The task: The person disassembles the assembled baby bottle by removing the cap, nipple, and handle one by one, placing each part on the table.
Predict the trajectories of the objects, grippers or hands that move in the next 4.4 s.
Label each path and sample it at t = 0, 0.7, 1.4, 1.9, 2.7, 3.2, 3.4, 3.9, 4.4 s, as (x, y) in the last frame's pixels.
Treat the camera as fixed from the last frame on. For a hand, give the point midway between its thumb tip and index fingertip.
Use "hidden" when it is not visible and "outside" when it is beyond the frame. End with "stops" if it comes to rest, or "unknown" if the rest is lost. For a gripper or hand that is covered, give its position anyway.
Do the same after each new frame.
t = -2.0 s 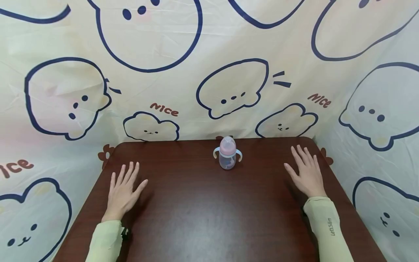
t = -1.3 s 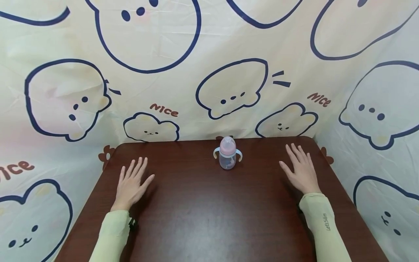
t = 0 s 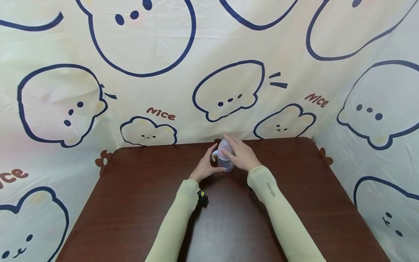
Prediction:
clear domed bottle cap: (225, 146) (225, 147) (230, 146) (233, 147) (235, 151) stops
left hand: (218, 156) (219, 159) (215, 160) (215, 163) (213, 165) stops
right hand: (218, 142) (218, 146) (223, 144) (226, 143) (227, 148) stops

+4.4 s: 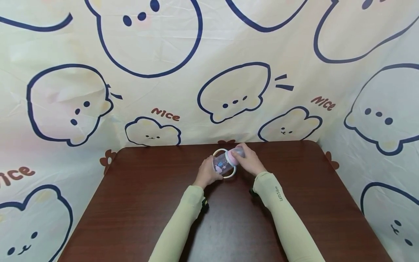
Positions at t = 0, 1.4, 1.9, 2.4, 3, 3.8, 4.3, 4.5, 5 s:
clear domed bottle cap: (238, 153) (240, 153) (240, 153) (241, 152) (244, 152) (252, 149) (257, 149) (259, 149) (264, 148)
right hand: (229, 149) (228, 152) (229, 153) (230, 152) (233, 150) (242, 148) (246, 146) (248, 147) (253, 146)

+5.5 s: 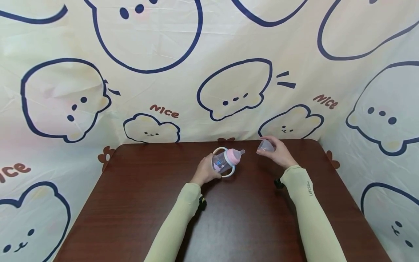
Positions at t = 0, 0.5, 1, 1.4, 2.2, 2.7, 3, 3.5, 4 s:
clear domed bottle cap: (266, 146) (269, 146) (270, 146) (273, 145) (275, 141) (277, 141) (277, 142) (278, 145) (278, 147)
right hand: (256, 144) (260, 143) (263, 143) (265, 142) (269, 140) (270, 140) (270, 141) (271, 144) (272, 146)

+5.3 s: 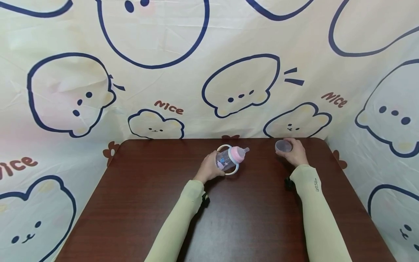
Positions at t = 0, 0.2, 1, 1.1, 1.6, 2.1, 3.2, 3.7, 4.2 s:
right hand: (277, 146) (277, 145) (278, 144) (278, 141) (262, 135) (239, 148) (229, 154) stops

